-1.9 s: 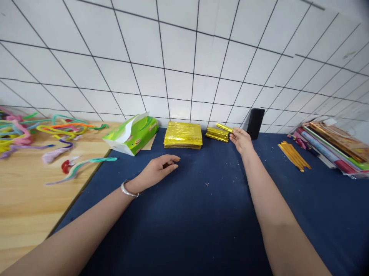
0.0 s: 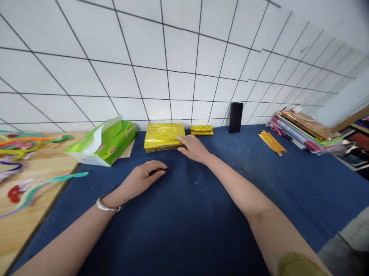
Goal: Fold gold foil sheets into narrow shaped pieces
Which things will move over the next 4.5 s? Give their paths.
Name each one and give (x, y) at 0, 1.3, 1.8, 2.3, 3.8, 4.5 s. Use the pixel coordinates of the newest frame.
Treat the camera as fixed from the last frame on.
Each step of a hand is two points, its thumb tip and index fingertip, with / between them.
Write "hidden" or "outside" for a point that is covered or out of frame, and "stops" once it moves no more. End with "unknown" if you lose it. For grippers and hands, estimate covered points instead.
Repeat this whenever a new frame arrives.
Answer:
gold foil sheet with tan back: (165, 134) (200, 112) (168, 175) (163, 172) (171, 168) (169, 169)
left hand: (164, 172)/(168, 168) (152, 166)/(154, 153) unknown
right hand: (181, 148)/(177, 138) (197, 129)/(195, 129) (180, 156)/(182, 159) (184, 151)/(181, 149) (185, 174)/(179, 170) (184, 177)/(181, 173)

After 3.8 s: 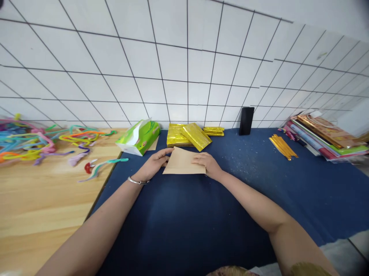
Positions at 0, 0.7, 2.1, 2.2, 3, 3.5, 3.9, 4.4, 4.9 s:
gold foil sheet with tan back: (185, 162) (183, 162) (187, 157) stops
left hand: (171, 158)/(174, 150) (173, 166)/(177, 162) (172, 156)/(166, 158) (172, 156)/(166, 158) (172, 155)/(167, 149) (174, 154)/(170, 145) (172, 153)/(171, 146) (175, 156)/(174, 149) unknown
right hand: (196, 167)/(191, 164) (194, 170)/(193, 166) (201, 160)/(197, 156) (200, 160)/(196, 156) (199, 158)/(197, 155) (200, 158)/(197, 154) (199, 159)/(194, 156) (200, 158)/(196, 155) (203, 155)/(203, 155)

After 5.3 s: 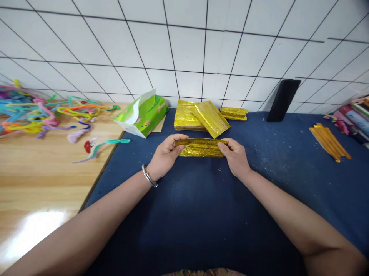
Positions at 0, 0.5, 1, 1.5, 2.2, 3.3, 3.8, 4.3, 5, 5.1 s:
gold foil sheet with tan back: (201, 148) (201, 148) (200, 150) (190, 156) (191, 166) (193, 167) (190, 167) stops
left hand: (185, 147)/(186, 137) (183, 144)/(187, 139) (182, 146)/(190, 142) (168, 153)/(180, 157) (180, 171)/(186, 170) (181, 173)/(194, 171) (177, 176)/(192, 164) (178, 177)/(183, 158) (178, 178)/(178, 159) (176, 171)/(178, 159)
right hand: (221, 145)/(218, 144) (220, 144)/(217, 142) (217, 150)/(216, 149) (210, 160)/(203, 163) (209, 167)/(201, 172) (204, 170)/(194, 165) (206, 169)/(189, 161) (209, 169)/(199, 159) (205, 168)/(206, 161) (206, 169)/(208, 163)

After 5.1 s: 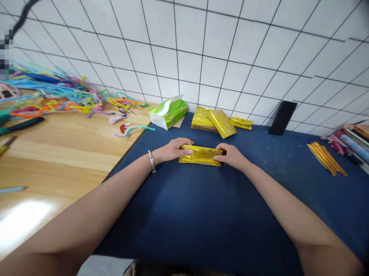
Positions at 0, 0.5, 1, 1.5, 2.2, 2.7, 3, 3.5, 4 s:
gold foil sheet with tan back: (202, 156) (205, 141) (202, 151) (200, 151) (203, 152) (203, 147) (204, 149) (205, 145) (203, 144)
left hand: (192, 154)/(193, 148) (187, 143)/(191, 144) (190, 153)/(189, 155) (189, 155)/(193, 140) (193, 152)/(194, 146) (192, 146)/(197, 137) (190, 146)/(191, 147) (186, 148)/(190, 149) (188, 152)/(189, 152)
right hand: (216, 158)/(217, 155) (223, 150)/(217, 149) (217, 153)/(213, 147) (213, 157)/(214, 143) (220, 149)/(217, 149) (216, 152)/(212, 143) (214, 152)/(214, 141) (221, 154)/(217, 154) (214, 158)/(212, 160)

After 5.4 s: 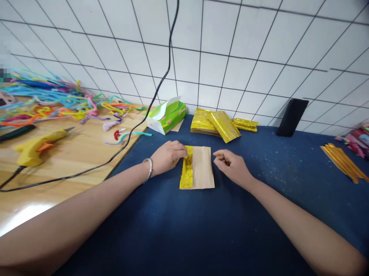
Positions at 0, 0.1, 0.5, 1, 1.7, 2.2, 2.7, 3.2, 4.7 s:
gold foil sheet with tan back: (197, 167) (196, 167) (195, 163) (200, 159) (200, 154) (201, 155) (201, 153) (197, 157) (201, 165)
left hand: (182, 155)/(187, 158) (183, 157)/(188, 158) (192, 159)/(201, 155) (192, 156)/(198, 156) (187, 156)/(185, 157) (185, 156)/(190, 155) (185, 158)/(187, 156) (188, 167)/(189, 163) (196, 169)/(204, 160)
right hand: (218, 162)/(215, 156) (214, 170)/(208, 168) (220, 162)/(209, 152) (213, 171)/(210, 169) (214, 158)/(212, 155) (215, 158)/(214, 158) (217, 158)/(215, 155) (212, 163)/(208, 156) (209, 171)/(206, 157)

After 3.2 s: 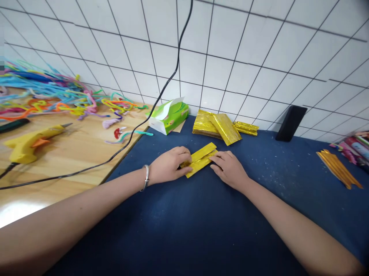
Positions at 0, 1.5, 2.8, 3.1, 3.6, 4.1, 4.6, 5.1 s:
gold foil sheet with tan back: (200, 159) (204, 167) stops
left hand: (191, 169)/(191, 165) (198, 172)/(206, 162) (198, 177)/(203, 175) (200, 180)/(204, 175) (200, 180)/(203, 174) (200, 180)/(203, 174) (198, 181)/(203, 174) (196, 184)/(208, 160)
right hand: (214, 166)/(210, 158) (211, 174)/(208, 159) unknown

